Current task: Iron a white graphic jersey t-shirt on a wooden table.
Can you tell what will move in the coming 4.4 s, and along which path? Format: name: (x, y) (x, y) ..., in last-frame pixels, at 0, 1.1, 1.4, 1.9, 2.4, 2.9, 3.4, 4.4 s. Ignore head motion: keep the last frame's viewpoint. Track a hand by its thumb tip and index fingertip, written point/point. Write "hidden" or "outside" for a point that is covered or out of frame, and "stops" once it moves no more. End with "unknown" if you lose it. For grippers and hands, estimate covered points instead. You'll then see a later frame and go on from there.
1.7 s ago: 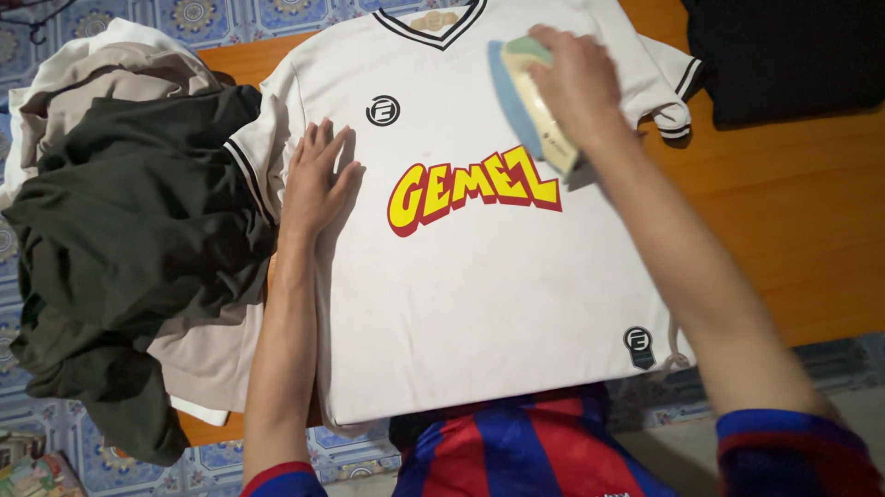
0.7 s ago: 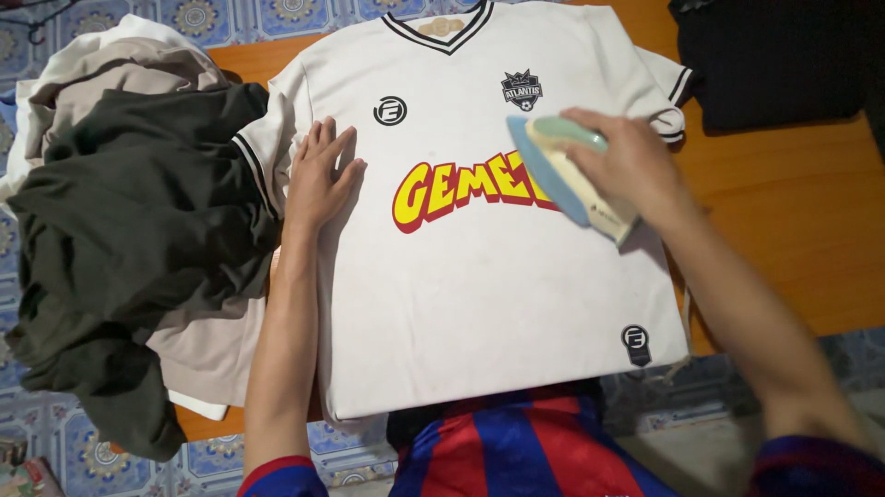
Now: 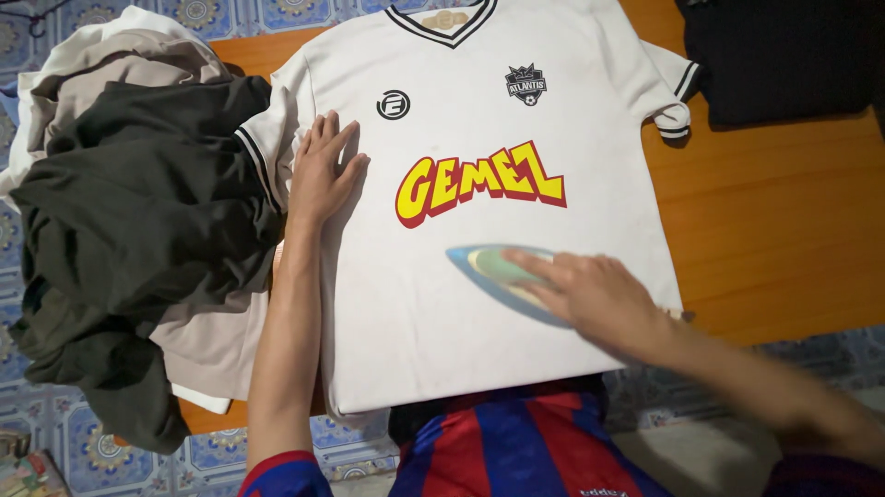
blue and cream clothes iron: (526, 283) (523, 285) (515, 315) (561, 173) (526, 252) (512, 307) (551, 185) (498, 327)
right hand: (529, 290)/(505, 258) (528, 300)/(510, 271) (515, 345)/(488, 312) (543, 162)/(545, 127) (528, 258)/(509, 222) (508, 331)/(484, 298) (546, 171)/(543, 133) (492, 361)/(466, 331)

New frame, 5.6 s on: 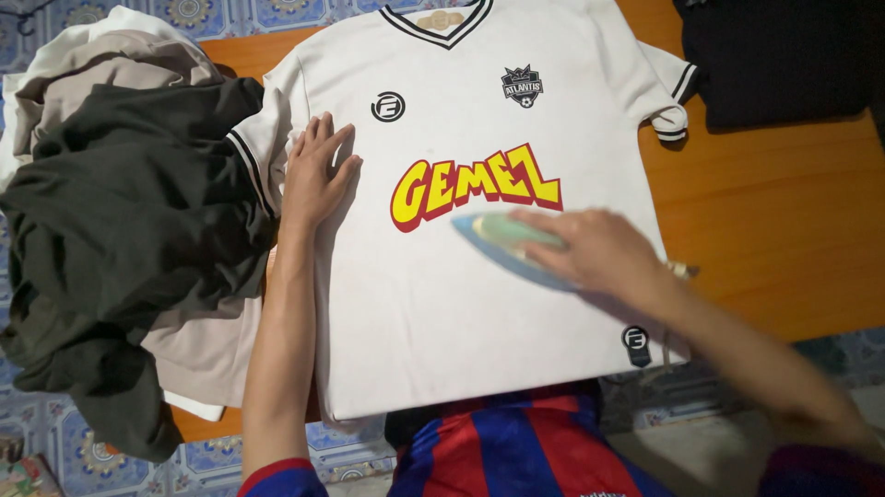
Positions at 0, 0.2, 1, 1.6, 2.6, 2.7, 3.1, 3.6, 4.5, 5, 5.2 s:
blue and cream clothes iron: (526, 248) (515, 309) (514, 202) (449, 242) (490, 202) (506, 180) (495, 229) (496, 220) (588, 179) (560, 311) (537, 346)
right hand: (528, 254)/(508, 218) (512, 337)/(488, 306) (507, 200)/(493, 167) (435, 241)/(416, 216) (476, 197)/(468, 161) (491, 176)/(485, 137) (492, 234)/(475, 198) (490, 223)/(477, 191) (591, 159)/(591, 122) (562, 326)/(545, 288) (532, 374)/(506, 338)

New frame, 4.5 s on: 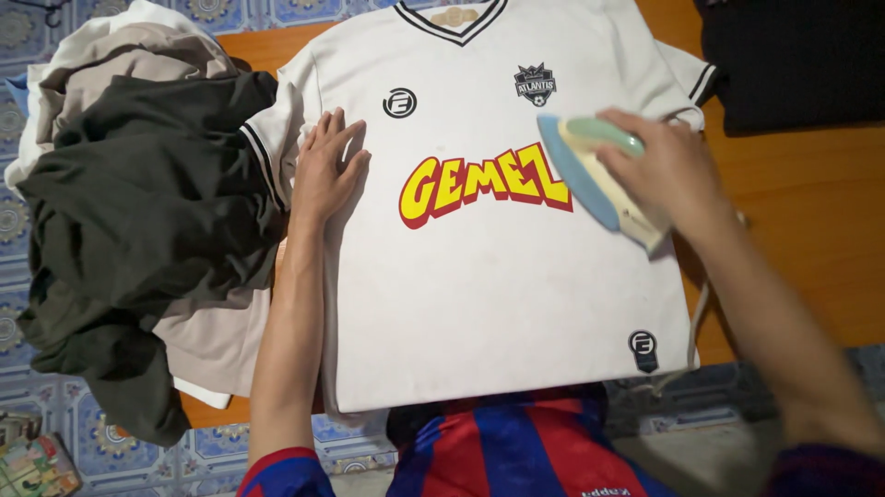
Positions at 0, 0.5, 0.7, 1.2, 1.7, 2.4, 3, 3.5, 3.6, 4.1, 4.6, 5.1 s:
blue and cream clothes iron: (600, 174) (570, 305) (545, 339) (556, 294) (607, 200) (603, 97) (550, 81) (593, 67) (609, 69) (567, 71) (569, 77) (617, 74)
left hand: (364, 152)/(361, 122) (368, 152)/(362, 123) (367, 151)/(362, 121) (366, 149)/(362, 118) (367, 152)/(363, 121) (365, 153)/(364, 122) (367, 154)/(364, 123) (366, 154)/(363, 124) (365, 152)/(357, 118) (394, 157)/(386, 113) (389, 144)/(380, 109) (371, 138)/(358, 107)
right hand: (603, 154)/(605, 116) (571, 320)/(555, 282) (540, 367)/(514, 331) (559, 306)/(549, 271) (603, 183)/(606, 146) (605, 52)/(615, 19) (544, 40)/(552, 4) (599, 21)/outside (614, 22)/outside (562, 34)/outside (567, 34)/(570, 11) (617, 27)/outside

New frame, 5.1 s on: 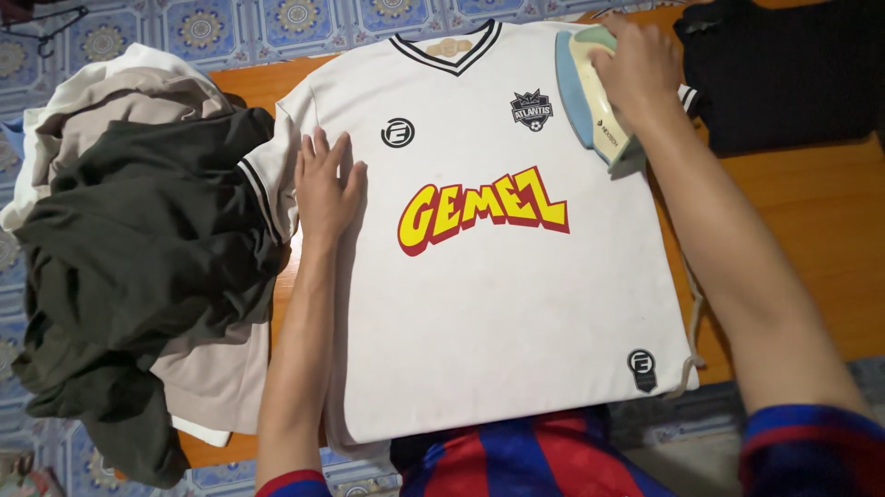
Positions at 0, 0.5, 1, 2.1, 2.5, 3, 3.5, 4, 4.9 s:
blue and cream clothes iron: (599, 97) (600, 152) (601, 132) (561, 327) (594, 240) (552, 327) (542, 326) (587, 244) (529, 326)
left hand: (360, 165)/(346, 134) (359, 162)/(349, 135) (382, 174)/(380, 143) (373, 175)/(367, 144) (373, 176)/(369, 145) (370, 172)/(366, 145) stops
right hand: (596, 53)/(602, 19) (599, 117)/(607, 88) (597, 96)/(610, 62) (569, 341)/(553, 302) (590, 230)/(589, 195) (559, 344)/(543, 305) (546, 343)/(531, 307) (586, 235)/(582, 195) (550, 331)/(512, 313)

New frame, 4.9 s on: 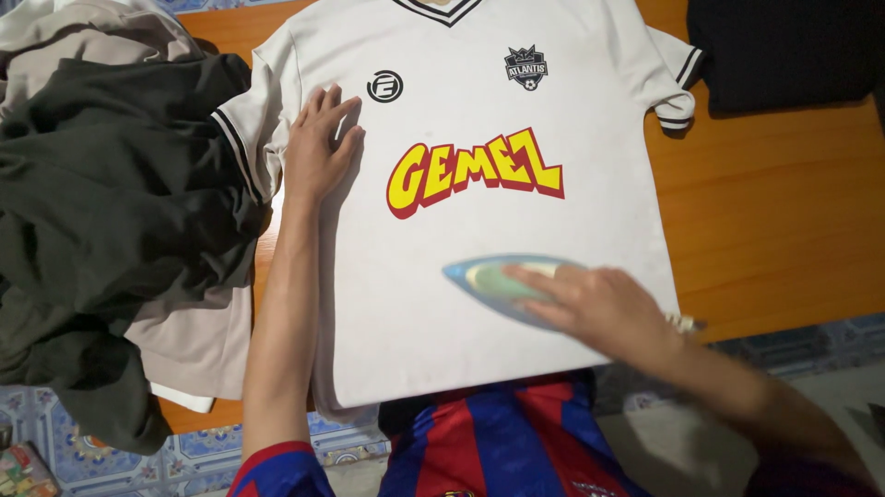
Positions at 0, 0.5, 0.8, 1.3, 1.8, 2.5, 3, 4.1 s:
blue and cream clothes iron: (523, 290) (551, 202) (519, 259) (502, 337) (534, 219) (518, 340) (535, 268) (585, 307)
right hand: (544, 296)/(506, 276) (548, 194)/(542, 155) (522, 263)/(507, 227) (502, 373)/(468, 336) (533, 213)/(522, 175) (523, 375)/(487, 339) (539, 282)/(522, 241) (603, 342)/(581, 301)

